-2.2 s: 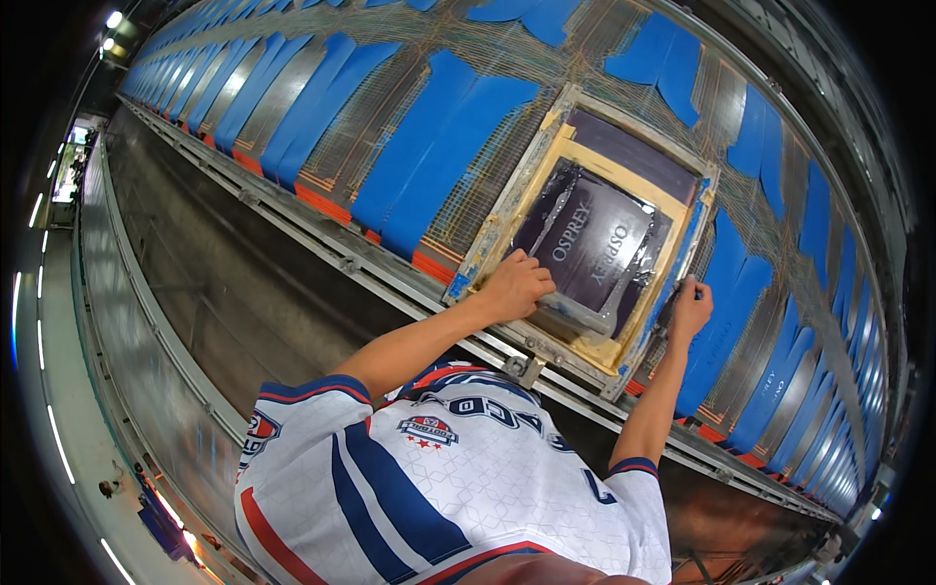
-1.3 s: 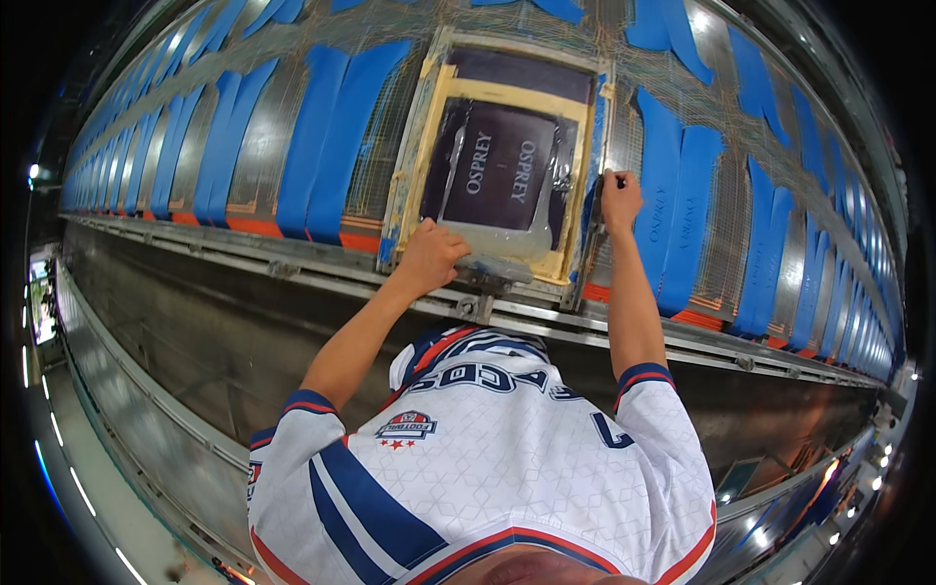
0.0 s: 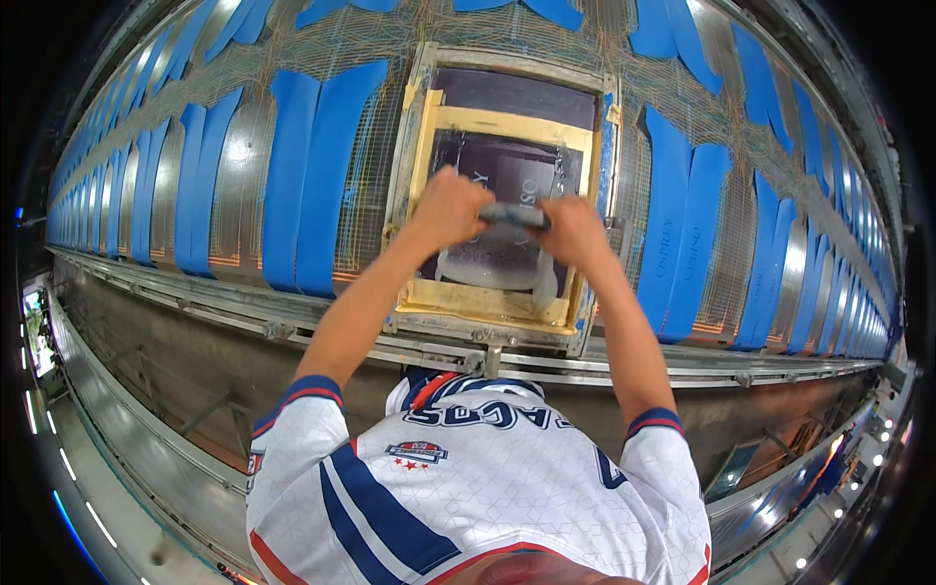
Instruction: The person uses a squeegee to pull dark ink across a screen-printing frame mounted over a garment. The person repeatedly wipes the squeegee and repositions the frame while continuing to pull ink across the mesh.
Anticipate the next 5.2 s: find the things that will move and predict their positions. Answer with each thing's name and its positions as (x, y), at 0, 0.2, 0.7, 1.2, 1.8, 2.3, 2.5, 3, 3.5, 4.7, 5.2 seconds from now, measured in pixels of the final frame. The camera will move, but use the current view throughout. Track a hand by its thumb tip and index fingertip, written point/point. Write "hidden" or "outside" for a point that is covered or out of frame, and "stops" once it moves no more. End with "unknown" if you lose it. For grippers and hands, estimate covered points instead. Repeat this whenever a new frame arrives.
screen-printing frame with OSPREY stencil: (505, 197) (505, 197) (505, 197) (507, 190) (339, 165) (325, 171) (325, 171) (325, 171) (325, 171) (296, 156) (238, 166)
gray squeegee: (510, 215) (519, 135) (502, 272) (505, 276) (321, 257) (338, 161) (338, 128) (335, 245) (353, 120) (268, 233) (212, 254)
left hand: (489, 216)/(486, 196) (500, 150)/(497, 125) (480, 280)/(480, 264) (462, 287)/(470, 269) (305, 267)/(300, 256) (321, 174)/(314, 163) (323, 145)/(322, 128) (320, 251)/(313, 238) (335, 138)/(333, 120) (253, 240)/(248, 229) (205, 261)/(200, 250)
right hand: (533, 216)/(545, 202) (540, 153)/(548, 140) (527, 269)/(537, 249) (630, 195)/(631, 202) (442, 159)/(451, 168) (410, 143)/(430, 138) (344, 138)/(366, 124) (354, 247)/(357, 236) (370, 132)/(380, 121) (384, 152)/(387, 156) (290, 155)/(296, 167)

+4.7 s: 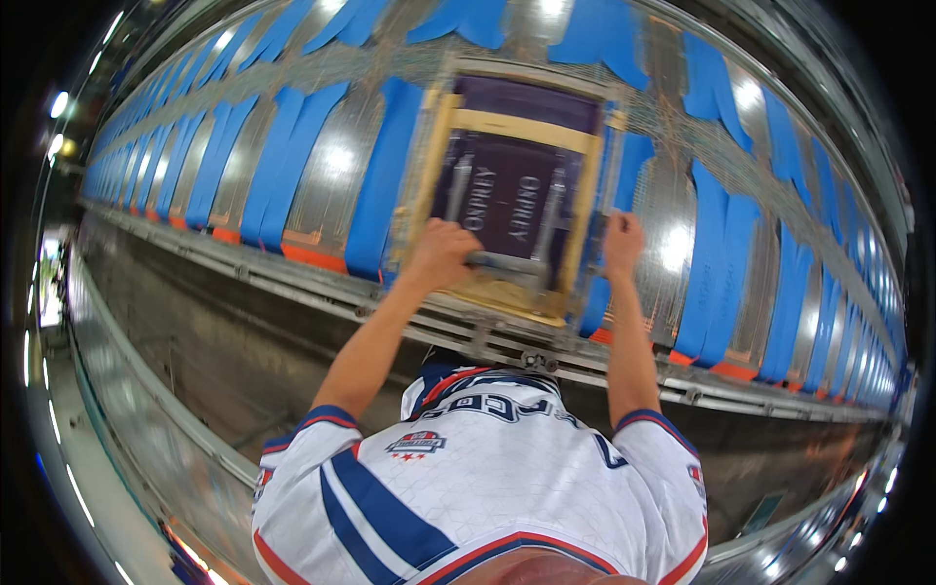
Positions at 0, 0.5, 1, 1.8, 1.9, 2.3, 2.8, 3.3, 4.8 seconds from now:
screen-printing frame with OSPREY stencil: (512, 190) (422, 179) (419, 183) (419, 183) (419, 183) (419, 183) (419, 183) (419, 183) (436, 189)
gray squeegee: (502, 263) (394, 270) (428, 151) (426, 179) (431, 153) (420, 227) (413, 255) (448, 274) (417, 251)
left hand: (474, 266)/(476, 253) (378, 276)/(375, 261) (409, 167)/(407, 152) (407, 192)/(403, 178) (413, 168)/(410, 154) (399, 233)/(396, 222) (330, 223)/(327, 217) (295, 176)/(303, 153) (394, 254)/(398, 243)
right hand: (617, 215)/(614, 218) (517, 189)/(518, 202) (447, 152)/(464, 144) (443, 194)/(449, 184) (449, 171)/(456, 161) (440, 237)/(442, 223) (441, 270)/(438, 247) (463, 276)/(458, 254) (552, 195)/(555, 211)

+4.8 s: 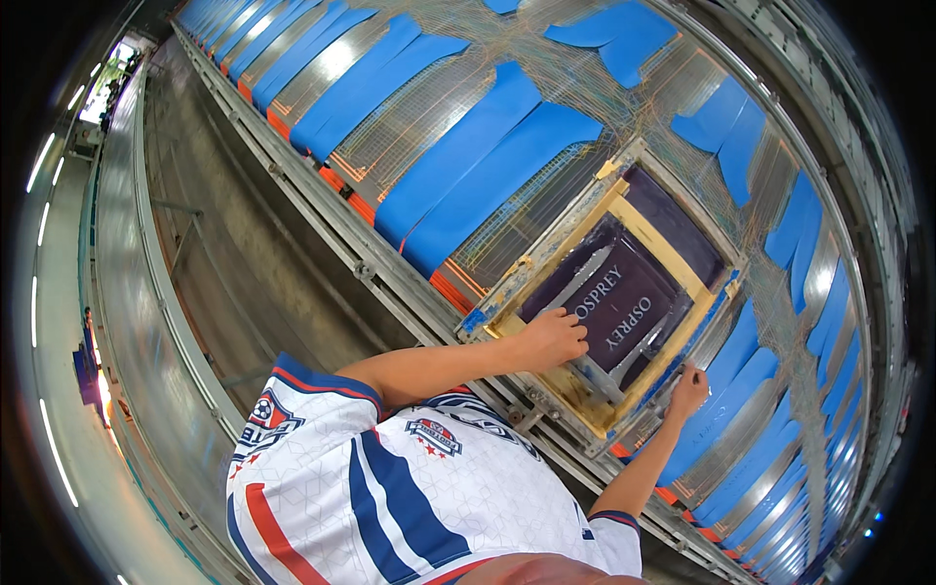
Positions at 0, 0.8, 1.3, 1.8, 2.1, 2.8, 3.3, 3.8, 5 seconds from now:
screen-printing frame with OSPREY stencil: (614, 295) (482, 170) (479, 156) (479, 156) (479, 156) (479, 156) (507, 188) (424, 122) (382, 96)
gray squeegee: (591, 371) (424, 248) (505, 159) (511, 158) (460, 213) (499, 178) (459, 243) (387, 173) (413, 70)
left hand: (565, 356)/(575, 349) (398, 237)/(405, 223) (479, 157)/(480, 140) (488, 159)/(490, 145) (439, 211)/(444, 194) (476, 179)/(481, 164) (434, 226)/(442, 222) (364, 166)/(372, 155) (397, 74)/(402, 64)
right hand: (694, 363)/(685, 374) (583, 230)/(575, 244) (571, 219)/(580, 231) (515, 182)/(532, 179) (470, 234)/(483, 227) (507, 200)/(520, 192) (604, 265)/(609, 277) (513, 173)/(524, 185) (413, 81)/(428, 79)

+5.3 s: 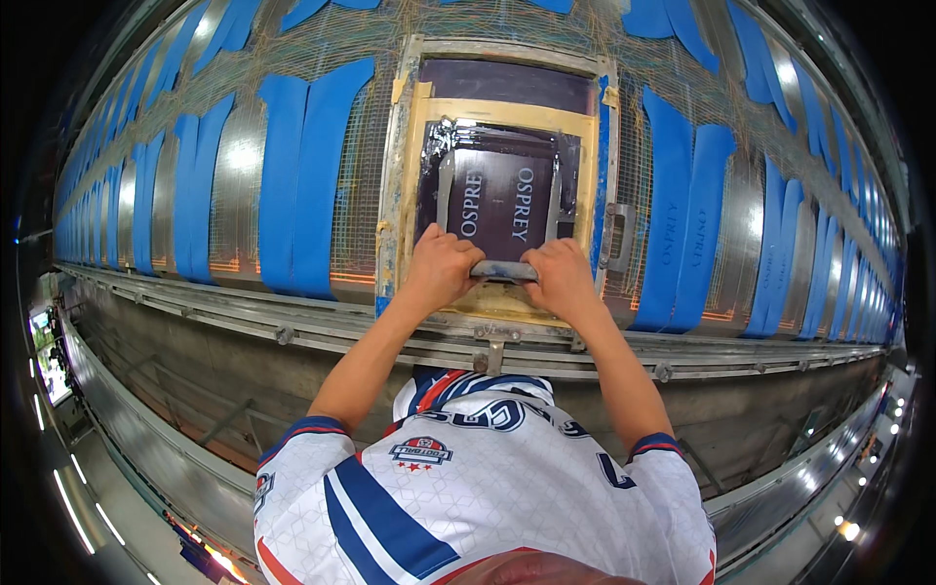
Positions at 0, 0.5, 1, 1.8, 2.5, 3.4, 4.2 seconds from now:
screen-printing frame with OSPREY stencil: (500, 186) (500, 186) (500, 186) (410, 162) (350, 184) stops
gray squeegee: (502, 271) (510, 120) (503, 263) (424, 243) (340, 239) (340, 257) (287, 210)
left hand: (481, 275)/(475, 262) (489, 138)/(486, 115) (483, 273)/(477, 266) (395, 251)/(393, 233) (321, 256)/(314, 238) (322, 229)/(340, 233) (282, 243)/(275, 230)
right hand: (525, 280)/(529, 264) (529, 140)/(535, 125) (520, 279)/(527, 255) (548, 163)/(547, 168) (463, 166)/(477, 165) (508, 316)/(523, 311) (498, 308)/(508, 299)

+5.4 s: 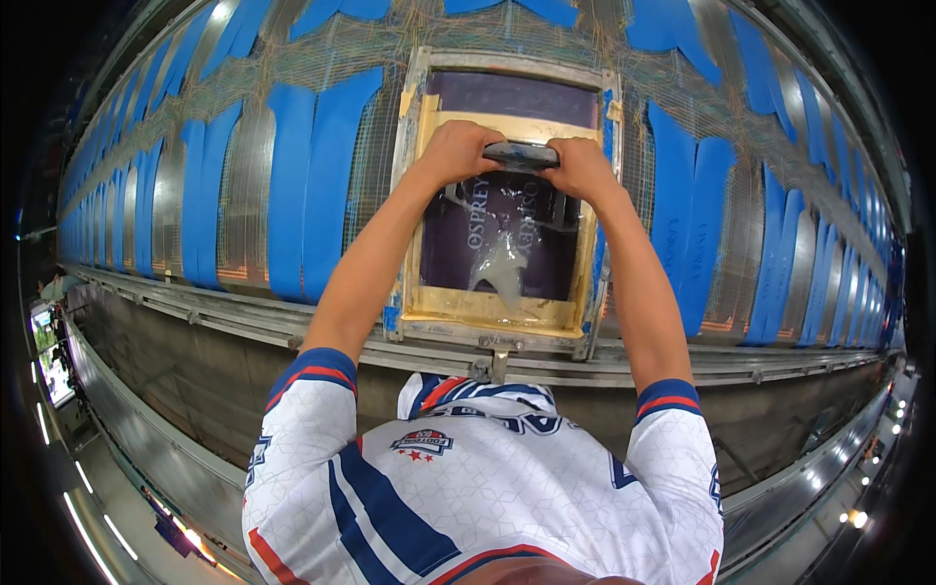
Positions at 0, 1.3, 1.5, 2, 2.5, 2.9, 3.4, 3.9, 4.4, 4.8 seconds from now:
screen-printing frame with OSPREY stencil: (505, 202) (505, 202) (521, 205) (381, 185) (345, 189) (316, 194) stops
gray squeegee: (518, 154) (513, 280) (528, 278) (362, 256) (331, 294) (335, 163) (332, 203) (337, 154) (339, 171) (328, 267)
left hand: (499, 167)/(498, 151) (480, 296)/(488, 273) (484, 290)/(490, 274) (342, 264)/(338, 250) (304, 299)/(304, 284) (315, 185)/(313, 169) (313, 214)/(310, 202) (319, 173)/(314, 157) (322, 190)/(315, 177) (304, 276)/(306, 256)
right hand: (542, 170)/(551, 159) (587, 222)/(602, 209) (630, 208)/(633, 214) (496, 176)/(501, 182) (450, 178)/(455, 188) (363, 156)/(386, 141) (358, 214)/(359, 197) (358, 168)/(365, 154) (359, 187)/(365, 172) (392, 199)/(411, 186)

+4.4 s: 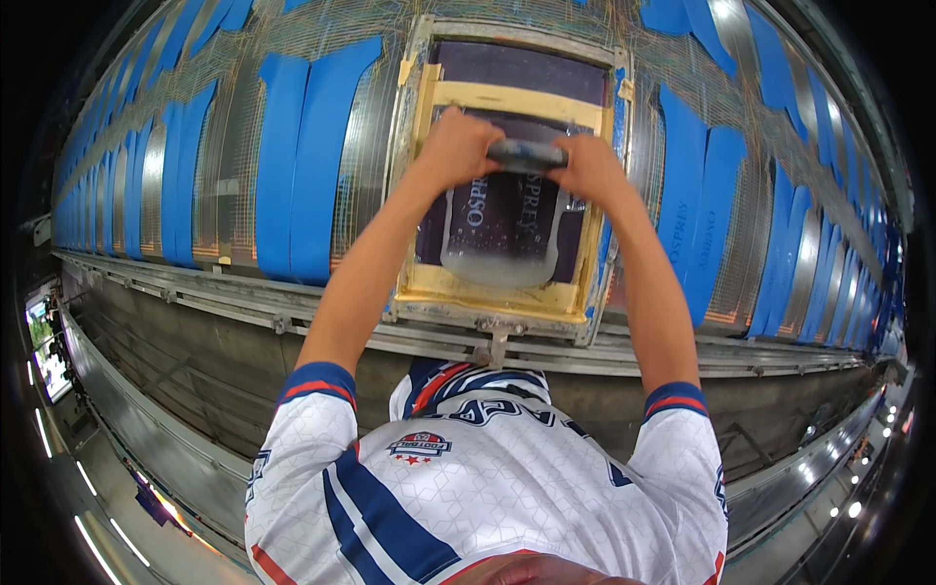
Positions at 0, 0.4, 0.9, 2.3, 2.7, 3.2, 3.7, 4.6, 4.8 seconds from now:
screen-printing frame with OSPREY stencil: (509, 178) (509, 178) (516, 174) (492, 165) (492, 165) (492, 165) (492, 165) (342, 144) (271, 153)
gray squeegee: (524, 154) (511, 265) (514, 266) (515, 100) (490, 271) (517, 87) (493, 248) (330, 233) (261, 233)
left hand: (498, 171)/(490, 153) (469, 272)/(484, 249) (466, 275)/(479, 257) (484, 120)/(481, 88) (463, 276)/(460, 259) (491, 106)/(489, 75) (469, 248)/(463, 231) (305, 247)/(300, 229) (242, 244)/(236, 227)
right hand: (547, 177)/(553, 160) (603, 201)/(616, 190) (643, 185)/(642, 190) (534, 127)/(543, 104) (521, 282)/(520, 259) (541, 111)/(548, 95) (517, 256)/(526, 235) (476, 137)/(484, 144) (393, 128)/(403, 135)

